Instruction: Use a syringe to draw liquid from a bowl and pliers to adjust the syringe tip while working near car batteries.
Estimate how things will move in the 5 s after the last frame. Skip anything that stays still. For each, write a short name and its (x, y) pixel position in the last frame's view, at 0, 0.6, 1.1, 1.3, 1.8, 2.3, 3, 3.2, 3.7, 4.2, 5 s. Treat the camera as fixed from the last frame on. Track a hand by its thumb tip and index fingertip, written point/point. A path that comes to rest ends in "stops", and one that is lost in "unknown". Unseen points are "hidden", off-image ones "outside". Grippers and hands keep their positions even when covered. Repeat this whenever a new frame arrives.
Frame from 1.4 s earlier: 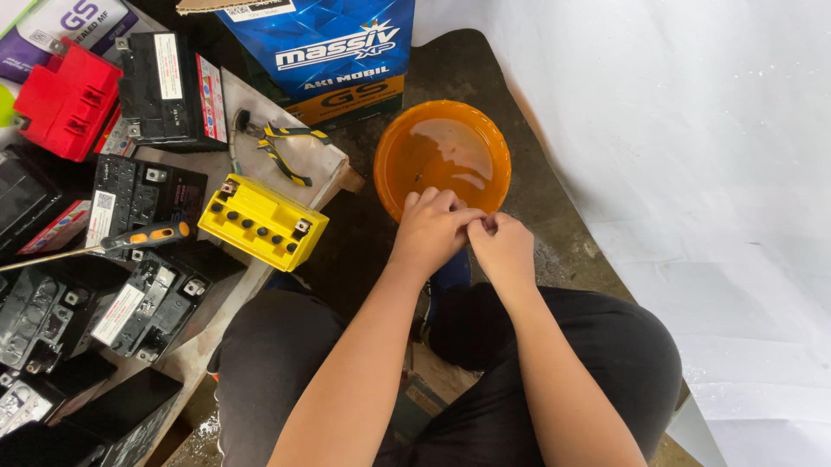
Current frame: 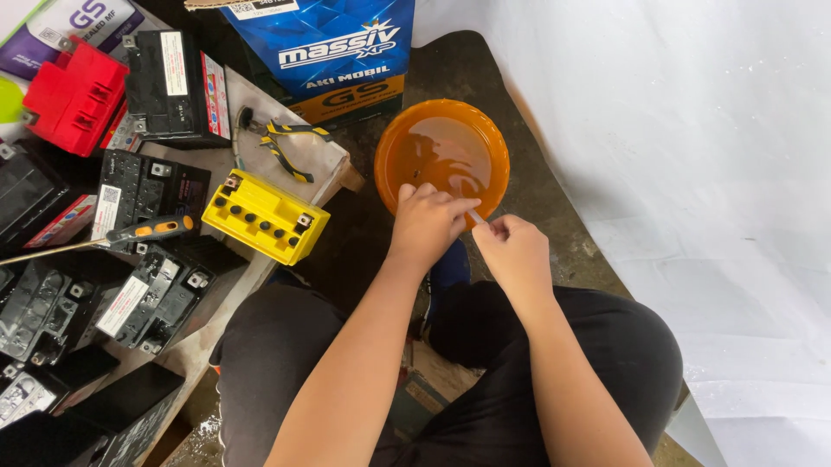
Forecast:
clear plastic syringe: (479, 219) (461, 197) (469, 197) (468, 197) (460, 202) (469, 184) (446, 199) (449, 197) (450, 196) (468, 185) (465, 180)
syringe needle: (417, 173) hidden hidden hidden hidden (431, 126) (425, 100) (423, 103) (426, 103) (444, 113) (447, 114)
left hand: (459, 215)/(476, 206) (455, 204)/(446, 172) (399, 185)/(401, 163) (405, 182)/(391, 158) (412, 170)/(406, 172) (423, 141)/(420, 130) (430, 121)/(435, 100) (430, 119)/(437, 104) (434, 121)/(439, 113) (450, 132)/(453, 123) (452, 132)/(438, 93)
right hand: (484, 229)/(486, 241) (444, 227)/(469, 182) (445, 230)/(469, 184) (439, 232)/(467, 182) (433, 239)/(458, 189) (434, 247)/(462, 169) (443, 268)/(437, 208) (448, 260)/(439, 205) (456, 252)/(441, 205) (461, 217)/(461, 199) (462, 216)/(477, 194)

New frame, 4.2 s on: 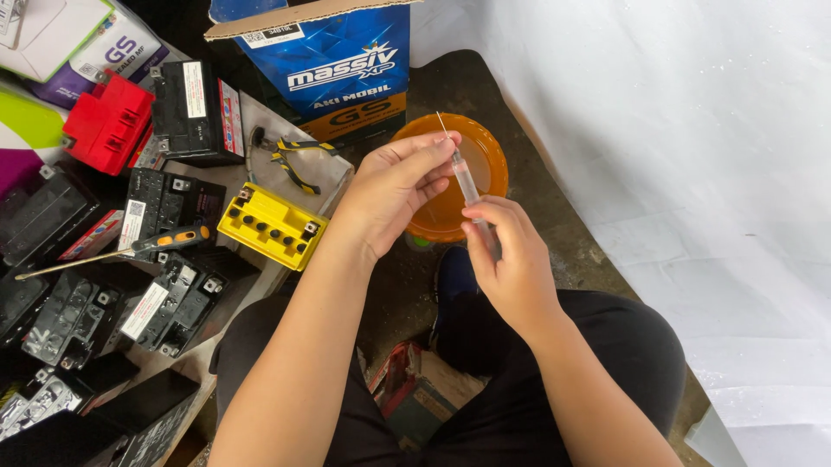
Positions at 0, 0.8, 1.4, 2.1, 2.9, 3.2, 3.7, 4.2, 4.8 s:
left hand: (451, 145)/(455, 138) (453, 145)/(440, 112) (440, 141)/(421, 123) (453, 153)/(433, 136) (454, 152)/(434, 137) (444, 150)/(423, 138) (448, 155)/(425, 144) (452, 158)/(430, 148) (458, 158)/(467, 151)
right hand: (464, 225)/(463, 207) (465, 224)/(478, 203) (475, 242)/(455, 204) (495, 225)/(467, 232) (480, 241)/(459, 217) (492, 225)/(463, 193) (481, 240)/(467, 229) (495, 238)/(474, 233) (475, 229)/(460, 213)

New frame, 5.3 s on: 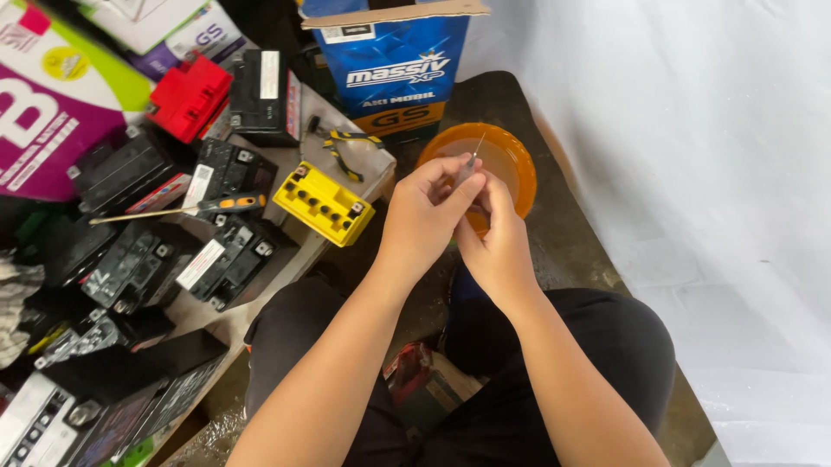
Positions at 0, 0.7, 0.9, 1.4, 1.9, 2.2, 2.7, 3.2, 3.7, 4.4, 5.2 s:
clear plastic syringe: (465, 175) (383, 94) (365, 107) (379, 90) (386, 98) (382, 96) (381, 100) (367, 110) (438, 134) (623, 255) (602, 259)
syringe needle: (478, 147) (391, 75) (392, 74) (393, 71) hidden hidden hidden hidden hidden hidden hidden
left hand: (484, 182)/(479, 164) (311, 130)/(295, 100) (300, 123)/(287, 91) (310, 149)/(287, 98) (309, 142)/(293, 88) (315, 141)/(307, 96) (320, 141)/(313, 98) (338, 136)/(329, 102) (434, 149)/(445, 147) (635, 244)/(632, 238) (604, 273)/(606, 256)
right hand: (449, 207)/(467, 172) (348, 72)/(367, 128) (340, 86)/(359, 136) (356, 59)/(366, 121) (365, 72)/(383, 131) (355, 72)/(377, 130) (354, 76)/(375, 133) (350, 109)/(357, 118) (413, 172)/(471, 94) (640, 330)/(649, 326) (641, 319)/(643, 320)

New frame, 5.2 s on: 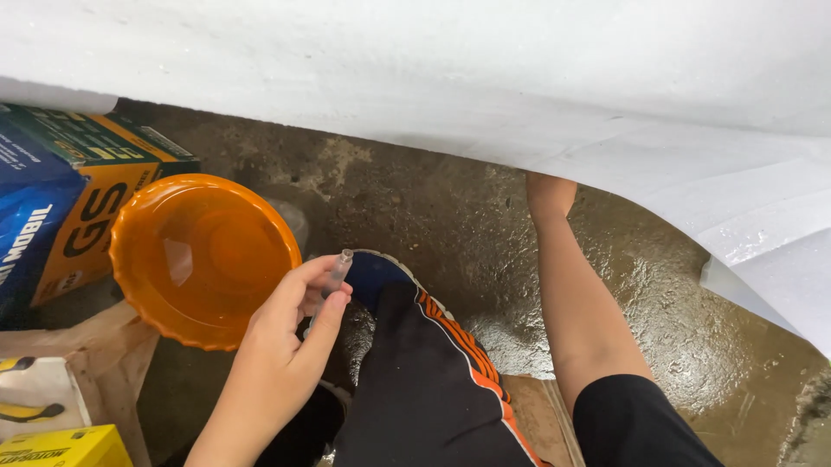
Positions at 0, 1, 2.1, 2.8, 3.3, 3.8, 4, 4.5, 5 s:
clear plastic syringe: (332, 283) outside outside (173, 434) outside (169, 452) (178, 435) (151, 450) (180, 436)
syringe needle: hidden (325, 456) outside (30, 403) (8, 416) (73, 381) (100, 366) (72, 391) (90, 368)
left hand: (339, 305)/(340, 267) outside/(280, 461) outside (91, 443)/(157, 385) (75, 453)/(121, 429) (104, 429)/(165, 403) (76, 456)/(156, 351) outside/(144, 396) outside/(147, 356)
right hand: (514, 178)/(519, 176) (357, 452)/(340, 464) outside outside/(181, 406) outside/(139, 456) outside/(158, 438) outside/(161, 426) outside/(159, 421) outside/(166, 430)

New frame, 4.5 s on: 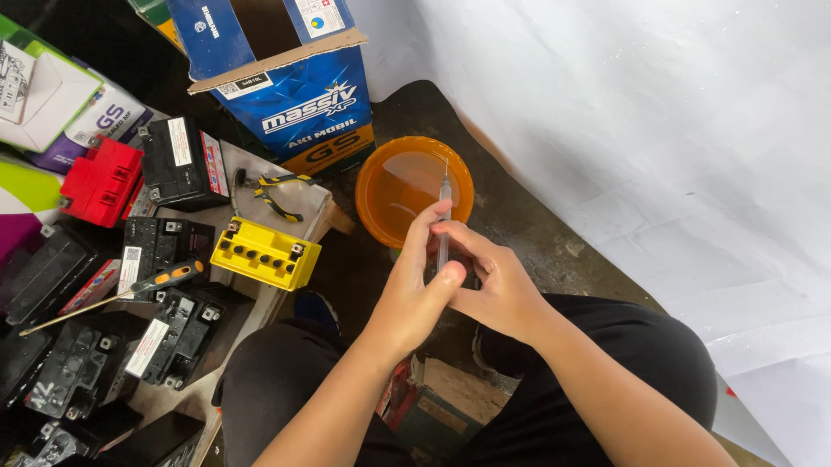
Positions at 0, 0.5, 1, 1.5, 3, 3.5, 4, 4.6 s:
clear plastic syringe: (444, 227) (442, 237) (429, 247) (427, 248) (425, 253) (439, 250) (443, 257) (444, 266)
syringe needle: (447, 167) (441, 168) (424, 177) (424, 176) (424, 175) (446, 179) (455, 187) (458, 208)
left hand: (467, 263)/(449, 200) (412, 197)/(433, 192) (420, 187)/(439, 190) (420, 186)/(439, 191) (418, 180)/(428, 188) (439, 195)/(450, 198) (446, 201)/(456, 207) (449, 224)/(460, 222)
right hand: (428, 297)/(430, 225) (424, 306)/(427, 234) (419, 321)/(417, 250) (421, 318)/(417, 246) (416, 327)/(409, 259) (416, 303)/(414, 264) (407, 306)/(413, 279) (413, 297)/(414, 284)

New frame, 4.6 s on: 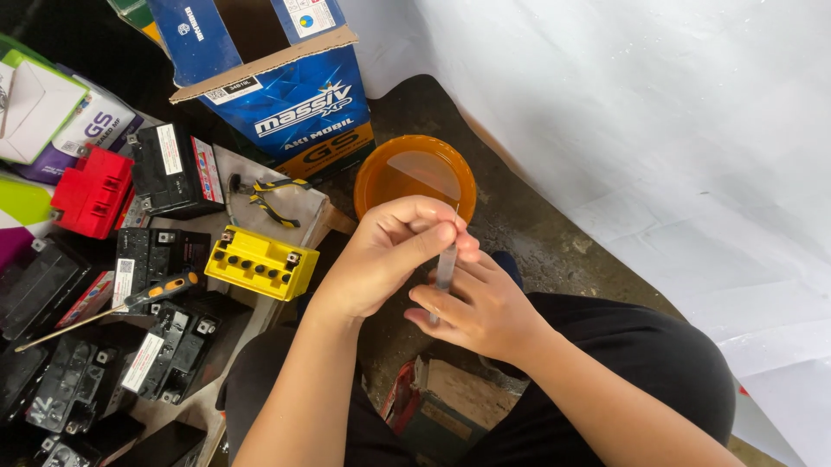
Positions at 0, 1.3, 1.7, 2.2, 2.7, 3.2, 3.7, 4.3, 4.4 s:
clear plastic syringe: (444, 272) (442, 298) (439, 306) (434, 300) (426, 260) (419, 227) (201, 198) (209, 195) (208, 193)
syringe needle: (457, 211) hidden hidden hidden hidden (415, 170) (175, 156) (199, 144) (199, 144)
yellow and black pliers: (269, 197) (269, 197) (269, 197) (269, 197) (269, 197) (269, 197) (269, 197) (269, 197) (257, 183)
left hand: (448, 230)/(460, 227) (448, 281)/(457, 255) (445, 286)/(452, 268) (435, 278)/(452, 275) (434, 295)/(438, 289) (424, 235)/(436, 219) (210, 198)/(219, 178) (205, 199)/(231, 178) (204, 197)/(232, 179)
right hand: (412, 304)/(413, 292) (417, 308)/(411, 292) (415, 314)/(415, 295) (429, 297)/(391, 299) (416, 316)/(419, 304) (407, 289)/(408, 260) (314, 209)/(299, 172) (260, 178)/(283, 184) (275, 192)/(251, 164)

